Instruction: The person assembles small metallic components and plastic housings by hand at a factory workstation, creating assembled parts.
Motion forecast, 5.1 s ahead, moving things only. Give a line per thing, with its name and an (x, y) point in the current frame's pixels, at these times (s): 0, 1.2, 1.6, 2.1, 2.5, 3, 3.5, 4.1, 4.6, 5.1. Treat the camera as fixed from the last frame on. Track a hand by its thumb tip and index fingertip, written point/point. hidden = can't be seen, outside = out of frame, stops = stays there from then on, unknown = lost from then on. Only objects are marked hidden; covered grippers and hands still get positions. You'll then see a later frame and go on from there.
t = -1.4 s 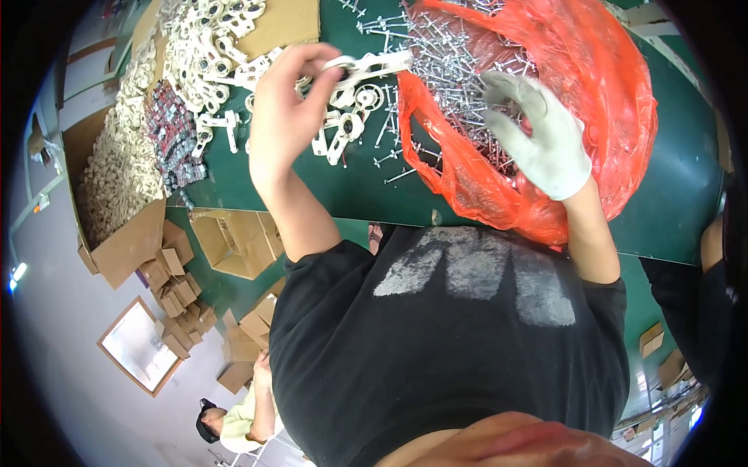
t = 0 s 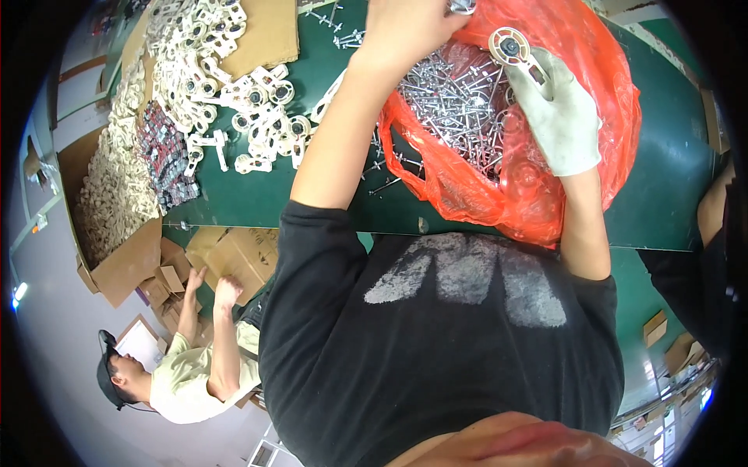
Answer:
white plastic housing: (517, 54) (492, 101) (489, 103) (507, 112) (487, 112) hidden hidden hidden hidden hidden
round chrome cap: (462, 6) (480, 92) (474, 93) (502, 118) hidden hidden hidden hidden hidden hidden
white plastic housing: (327, 98) (327, 98) (327, 98) (327, 98) (327, 98) (327, 98) (436, 83) (523, 73) (496, 107) (492, 111)
round chrome cap: hidden hidden hidden hidden hidden hidden hidden (446, 15) (485, 96) (483, 101)
left hand: (461, 12)/outside (483, 114)/(470, 79) (475, 117)/(484, 71) (478, 133)/(511, 85) (489, 119)/(503, 94) (337, 76)/(326, 55) (413, 100)/(427, 56) (443, 11)/outside (485, 89)/(480, 72) (484, 128)/(487, 79)
right hand: (512, 69)/(525, 49) (492, 121)/(497, 83) (489, 116)/(493, 83) (481, 132)/(480, 120) (469, 130)/(473, 108) (482, 119)/(476, 92) (484, 118)/(483, 59) (500, 89)/(521, 82) (495, 113)/(501, 100) (494, 126)/(495, 112)

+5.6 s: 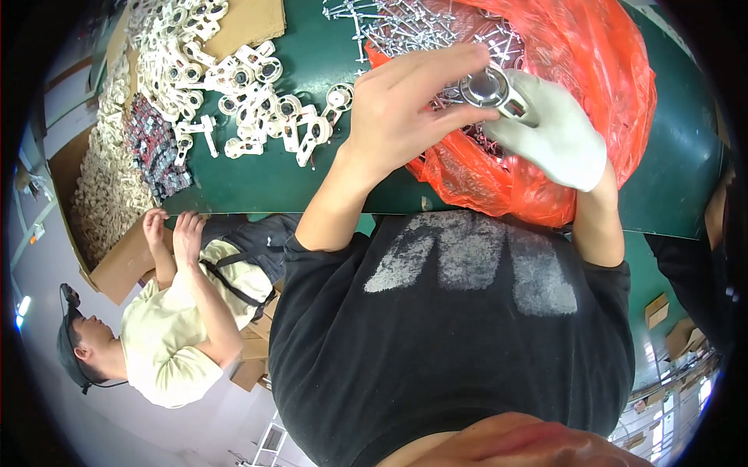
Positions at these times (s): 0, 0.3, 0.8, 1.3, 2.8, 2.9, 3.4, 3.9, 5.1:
white plastic housing: (498, 93) (492, 79) hidden hidden hidden hidden hidden hidden hidden
white plastic housing: (312, 140) (312, 140) (312, 140) (311, 141) (567, 30) (541, 36) (516, 69) (512, 87) hidden
round chrome cap: hidden hidden hidden hidden outside outside (502, 61) (493, 75) hidden
left hand: (480, 100)/(476, 47) (503, 125)/(508, 63) outside (342, 93)/(323, 65) (476, 8)/outside outside (492, 84)/(513, 40) (496, 96)/(495, 46) outside
right hand: (490, 112)/(490, 100) (474, 106)/(465, 93) (470, 92)/(464, 72) (467, 99)/(464, 83) (531, 33)/(529, 31) (516, 47)/(518, 41) (505, 77)/(507, 61) (504, 99)/(500, 74) (478, 88)/(478, 61)

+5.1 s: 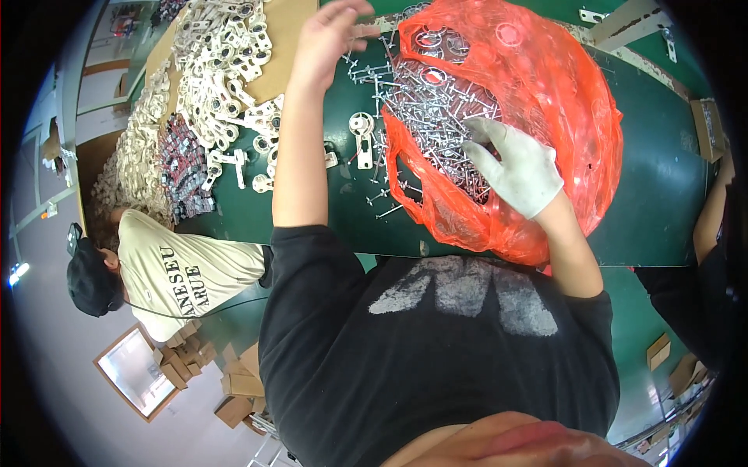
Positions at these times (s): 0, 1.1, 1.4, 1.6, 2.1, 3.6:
white plastic housing: (362, 137) (513, 99) (507, 102) (495, 133) (488, 135) hidden
round chrome cap: (435, 77) (437, 75) (440, 80) (478, 122) (472, 124) hidden
left hand: (354, 5)/(369, 5) (453, 88)/(431, 59) (457, 96)/(444, 62) (490, 147)/(487, 103) (478, 148)/(480, 93) (318, 101)/(293, 103)
right hand: (470, 147)/(471, 124) (496, 117)/(501, 94) (493, 115)/(500, 97) (492, 137)/(498, 116) (478, 151)/(477, 139) (472, 148)/(472, 126)

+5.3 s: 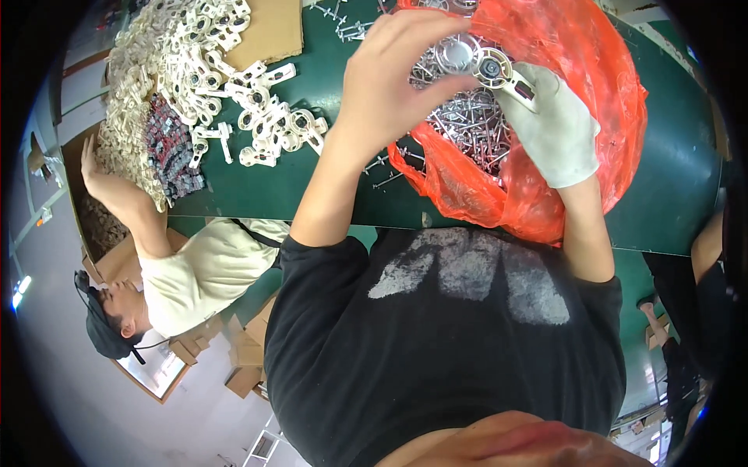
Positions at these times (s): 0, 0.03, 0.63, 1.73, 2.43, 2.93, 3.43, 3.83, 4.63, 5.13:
white plastic housing: (505, 77) (502, 79) (489, 100) (498, 130) hidden hidden hidden hidden hidden hidden
round chrome cap: (457, 54) (458, 62) (468, 88) (497, 141) hidden hidden hidden hidden hidden hidden
white plastic housing: hidden hidden hidden hidden hidden (255, 70) (416, 27) (567, 72) (504, 102) (505, 108)
round chrome cap: hidden hidden hidden hidden hidden hidden hidden (460, 4) (489, 92) (487, 101)
left hand: (472, 72)/(468, 16) (472, 93)/(470, 33) (477, 116)/(473, 72) (485, 169)/(489, 110) outside (257, 75)/(236, 74) (419, 79)/(416, 61) (459, 9)/outside (481, 113)/(503, 75) (490, 128)/(505, 79)
right hand: (501, 93)/(511, 73) (499, 94)/(508, 74) (488, 115)/(495, 83) (469, 147)/(472, 146) (487, 106)/(489, 81) (484, 116)/(482, 96) (495, 112)/(468, 109) (536, 66)/(525, 58) (503, 106)/(504, 82) (496, 110)/(500, 86)

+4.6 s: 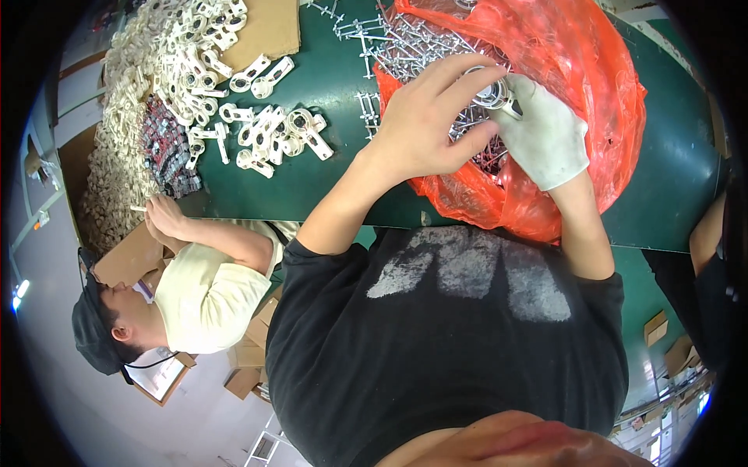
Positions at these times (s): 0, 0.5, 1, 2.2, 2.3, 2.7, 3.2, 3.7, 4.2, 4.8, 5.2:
white plastic housing: (503, 99) (504, 105) (505, 104) (472, 83) outside hidden hidden hidden hidden hidden hidden
round chrome cap: (487, 89) (486, 98) (487, 90) (450, 60) (396, 6) hidden hidden hidden hidden hidden hidden
white plastic housing: hidden hidden hidden hidden hidden hidden (312, 65) (486, 91) (497, 93) (493, 99) (493, 100)
round chrome cap: hidden hidden hidden hidden hidden hidden hidden outside (465, 83) (467, 94) (465, 93)
left hand: (479, 110)/(502, 72) (489, 125)/(504, 76) (492, 123)/(491, 65) (451, 57)/(457, 48) outside (240, 94)/(227, 81) (289, 83)/(280, 77) outside (463, 76)/(494, 54) (485, 121)/(486, 49) (471, 121)/(470, 80)
right hand: (501, 103)/(502, 79) (495, 107)/(498, 83) (495, 106)/(500, 81) (476, 115)/(481, 86) (479, 111)/(478, 81) (475, 119)/(470, 95) (476, 110)/(464, 74) (495, 100)/(501, 85) (505, 99)/(509, 83) (498, 105)/(502, 85) (498, 106)/(501, 87)

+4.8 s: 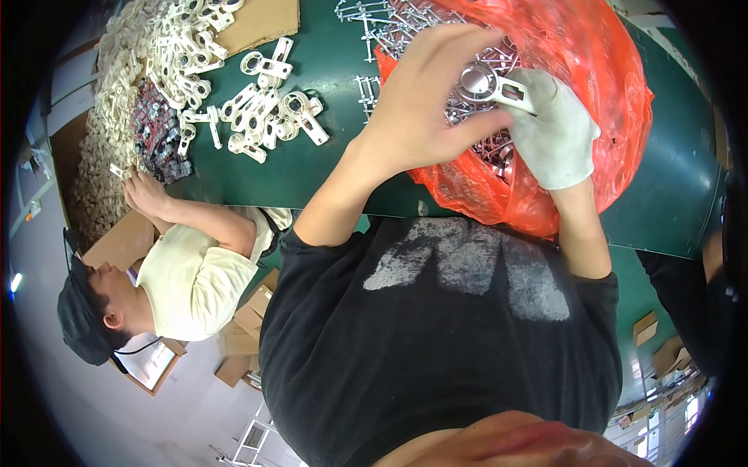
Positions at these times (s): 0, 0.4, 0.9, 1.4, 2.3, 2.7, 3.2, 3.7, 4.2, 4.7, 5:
white plastic housing: (500, 89) (500, 89) (504, 86) (514, 123) hidden hidden hidden hidden hidden hidden hidden
white plastic housing: (265, 67) (265, 67) (265, 67) (265, 67) (265, 67) (261, 60) (557, 77) (558, 77) (507, 95) (506, 105) (502, 113)
round chrome cap: hidden hidden hidden hidden hidden hidden hidden (494, 11) (492, 65) (495, 89) (486, 100)
left hand: (492, 110)/(500, 36) (477, 109)/(479, 67) (486, 108)/(479, 71) (487, 144)/(521, 113) outside (250, 53)/(240, 50) (477, 31)/(475, 37) (503, 18)/outside (494, 78)/(498, 54) (495, 97)/(512, 66) (488, 128)/(497, 72)
right hand: (505, 95)/(511, 75) (504, 96)/(509, 77) (506, 91)/(516, 74) (482, 138)/(475, 125) (476, 105)/(472, 82) (475, 114)/(470, 90) (516, 76)/(521, 59) (515, 81)/(518, 62) (508, 110)/(509, 109) (493, 120)/(496, 118) (491, 129)/(487, 114)

